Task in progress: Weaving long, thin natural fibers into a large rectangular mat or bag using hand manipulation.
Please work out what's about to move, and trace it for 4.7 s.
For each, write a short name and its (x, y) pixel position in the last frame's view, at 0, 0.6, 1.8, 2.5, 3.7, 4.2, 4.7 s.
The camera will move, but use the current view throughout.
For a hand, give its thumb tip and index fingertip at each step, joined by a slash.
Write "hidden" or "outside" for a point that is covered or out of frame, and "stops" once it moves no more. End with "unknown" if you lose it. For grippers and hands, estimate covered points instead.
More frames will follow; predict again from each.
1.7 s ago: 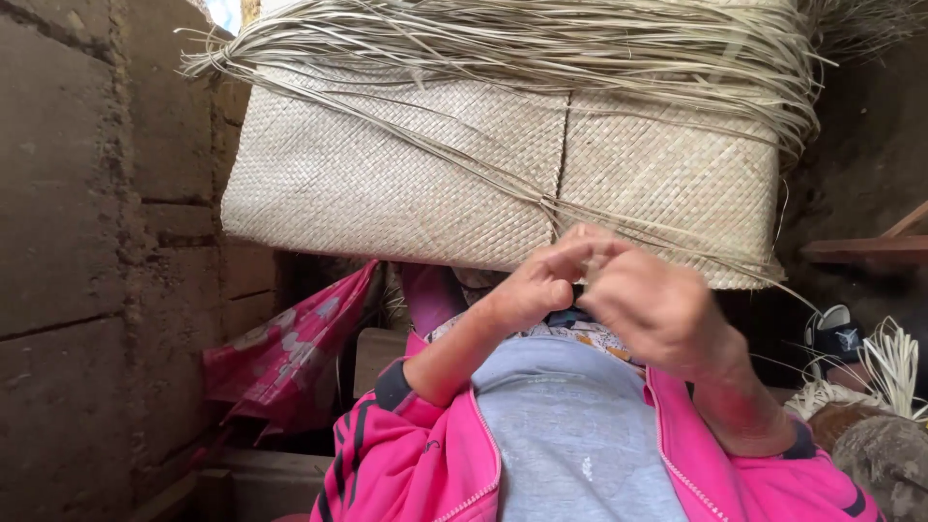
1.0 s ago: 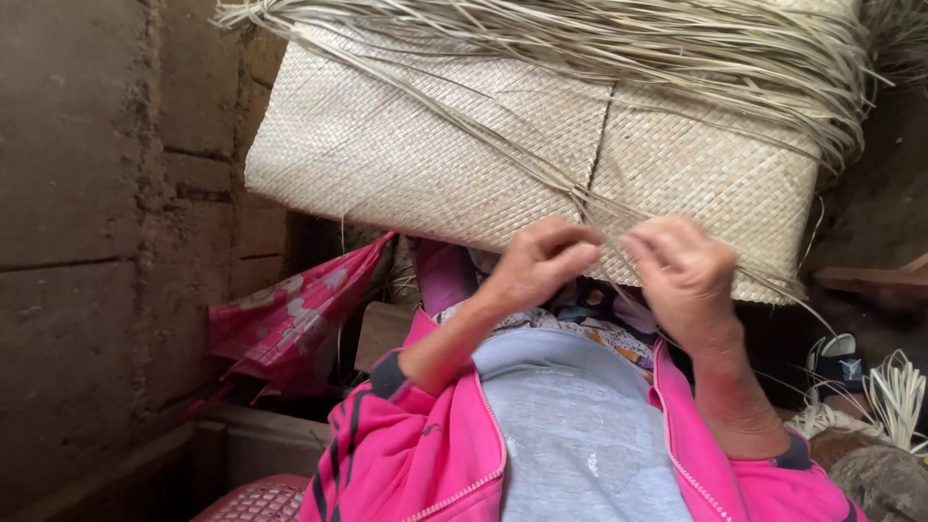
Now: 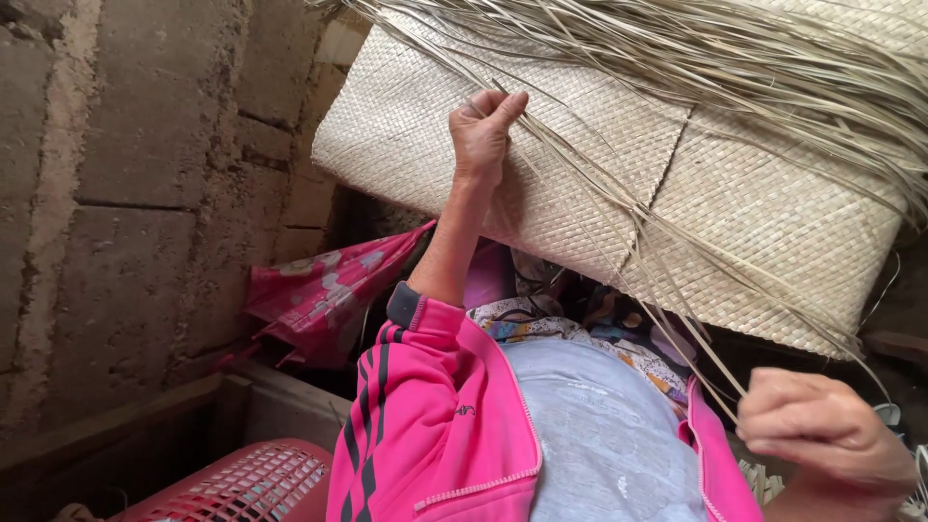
long thin dried fiber strip: (626, 261) (661, 269) (658, 236) (649, 258) (665, 274) (703, 279) (698, 271)
left hand: (519, 97)/(511, 112) (508, 52)/(438, 30) (606, 164)/(604, 172) (638, 250)/(630, 248) (649, 294)/(659, 289) (659, 327)/(669, 327) (676, 264)/(683, 251)
right hand: (754, 453)/(741, 449) (785, 389)/(777, 384) (695, 281)/(695, 282) (659, 251)/(658, 259) (677, 253)/(675, 252) (743, 228)/(740, 229) (738, 226)/(742, 224)

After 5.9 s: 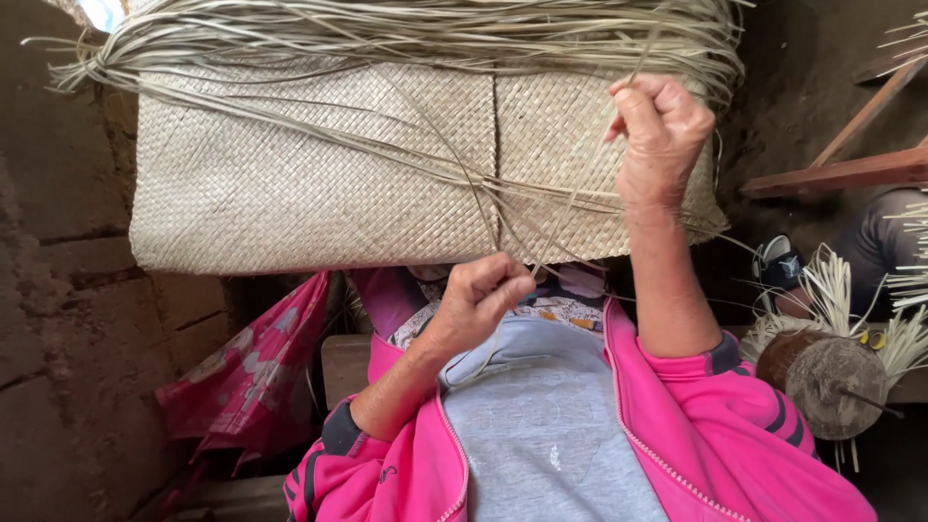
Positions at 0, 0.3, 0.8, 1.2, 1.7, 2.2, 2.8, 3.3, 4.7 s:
long thin dried fiber strip: (568, 206) (488, 189) (469, 219) (406, 230) (496, 272) (493, 268) (479, 256) (459, 255) (501, 256)
left hand: (531, 286)/(527, 292) (486, 202)/(475, 186) (432, 212)/(434, 226) (250, 231)/(253, 247) (429, 244)/(436, 232) (405, 229)/(416, 208) (407, 211)/(416, 214) (314, 180)/(323, 180) (423, 229)/(432, 224)
right hand: (622, 93)/(618, 90) (507, 185)/(495, 182) (514, 219)/(498, 221) (537, 230)/(524, 233) (541, 244)/(536, 254) (546, 253)/(541, 262) (548, 269)/(543, 277) (561, 264)/(555, 272) (538, 241)/(537, 247)

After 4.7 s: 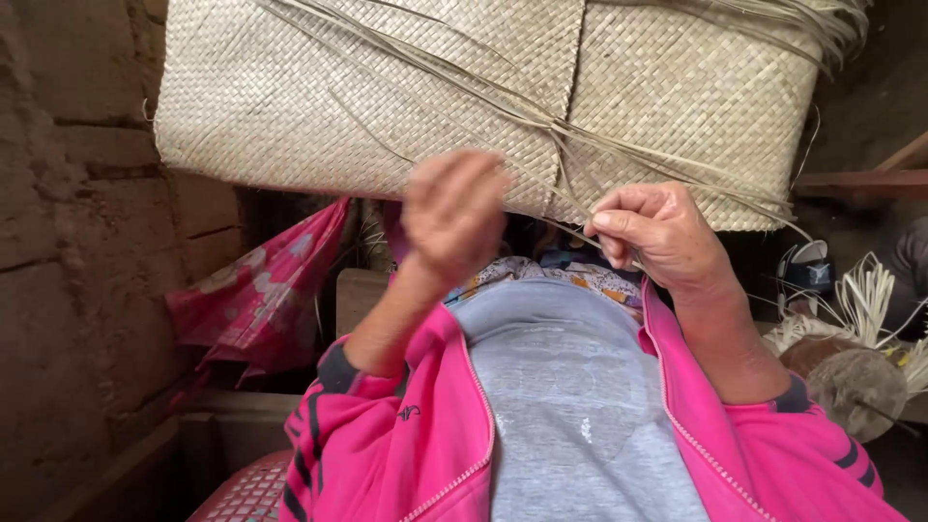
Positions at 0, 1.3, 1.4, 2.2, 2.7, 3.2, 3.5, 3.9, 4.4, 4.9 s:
long thin dried fiber strip: (558, 226) (493, 194) (525, 210) (532, 209) (528, 159) (532, 203) (485, 186) (516, 206) (554, 213) (509, 193)
left hand: (483, 182)/(496, 177) (361, 93)/(356, 92) (463, 157)/(462, 149) (523, 188)/(519, 209) (506, 173)/(507, 177) (512, 181)/(506, 203) (371, 119)/(367, 147) (453, 154)/(452, 162) (538, 194)/(530, 206) (434, 149)/(426, 166)
right hand: (598, 218)/(595, 225) (588, 220)/(578, 219) (581, 222)/(571, 222) (572, 217)/(560, 223) (577, 212)/(568, 219) (575, 220)/(563, 225) (591, 227)/(577, 229) (596, 228)/(587, 236) (590, 236)/(574, 240) (610, 244)/(602, 229)

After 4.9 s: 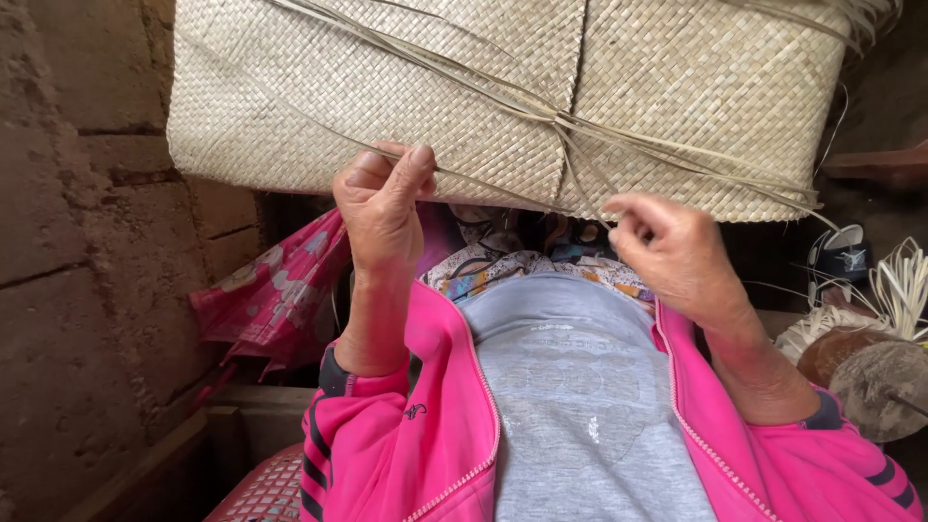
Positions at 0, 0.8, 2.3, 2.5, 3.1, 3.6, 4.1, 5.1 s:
long thin dried fiber strip: (508, 193) (516, 190) (574, 191) (562, 164) (582, 217) (594, 232) (559, 207) (591, 212)
left hand: (428, 153)/(422, 170) (470, 161)/(455, 192) (441, 141)/(446, 148) (482, 173)/(485, 171) (529, 195)/(527, 197) (557, 219)/(548, 219) (486, 184)/(482, 184) (584, 227)/(596, 220)
right hand: (614, 239)/(606, 225) (576, 233)/(583, 230) unknown

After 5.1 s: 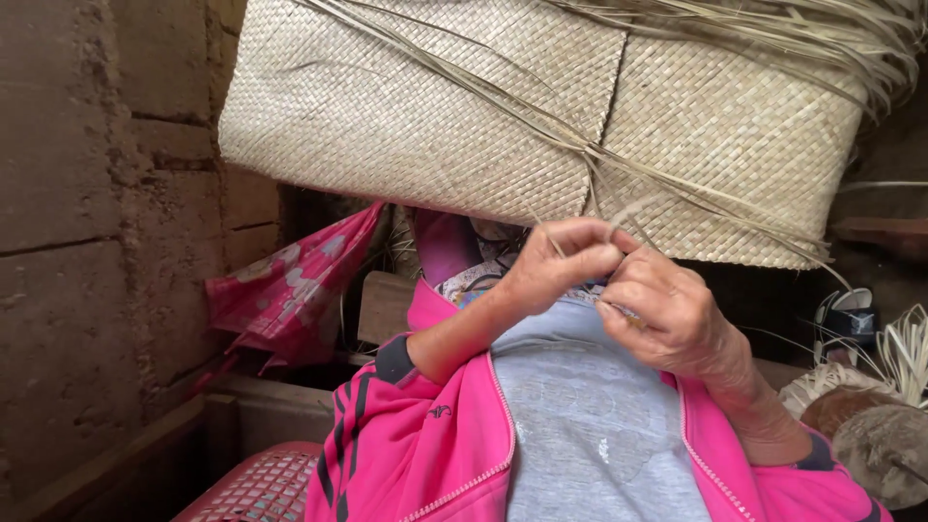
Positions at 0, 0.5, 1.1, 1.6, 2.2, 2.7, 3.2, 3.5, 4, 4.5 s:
long thin dried fiber strip: (621, 232) (548, 193) (545, 190) (604, 214) (618, 208) (596, 160) (576, 169) (568, 182) (571, 177) (578, 179)
small bunch of partly plaited fiber strips: (590, 151) (590, 151) (590, 151) (590, 151) (590, 151) (590, 151) (590, 167) (570, 180) (571, 174) (578, 174)
left hand: (612, 246)/(623, 242) (435, 78)/(439, 86) (419, 65)/(417, 74) (560, 190)/(569, 170) (568, 201)/(556, 214) (547, 164)/(553, 160) (556, 168)/(558, 164) (563, 170)/(561, 168) (563, 175)/(561, 170) (575, 174)/(571, 170)
right hand: (597, 295)/(605, 303) (686, 336)/(677, 329) (743, 372)/(734, 375) (627, 243)/(624, 239) (696, 206)/(687, 208) (646, 200)/(643, 188) (593, 191)/(590, 174) (576, 204)/(575, 189) (577, 192)/(582, 192) (573, 200)/(584, 198)

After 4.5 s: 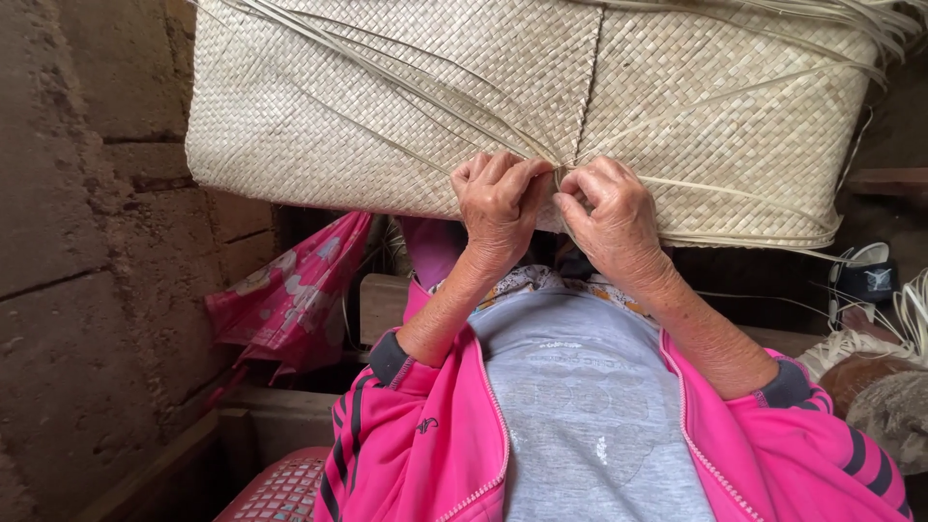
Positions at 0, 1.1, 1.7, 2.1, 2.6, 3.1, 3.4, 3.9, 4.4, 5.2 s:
small bunch of partly plaited fiber strips: (558, 170) (564, 166) (561, 171) (562, 171) (567, 168) (573, 164) (570, 164) (565, 152) (567, 159) (568, 167)
right hand: (556, 196)/(567, 194) (580, 176)/(569, 160) (576, 185)/(582, 198) (575, 194)/(578, 196) (754, 26)/(710, 4) (573, 212)/(598, 212) outside (558, 129)/(563, 143) (566, 146)/(567, 141) (584, 172)/(582, 169)

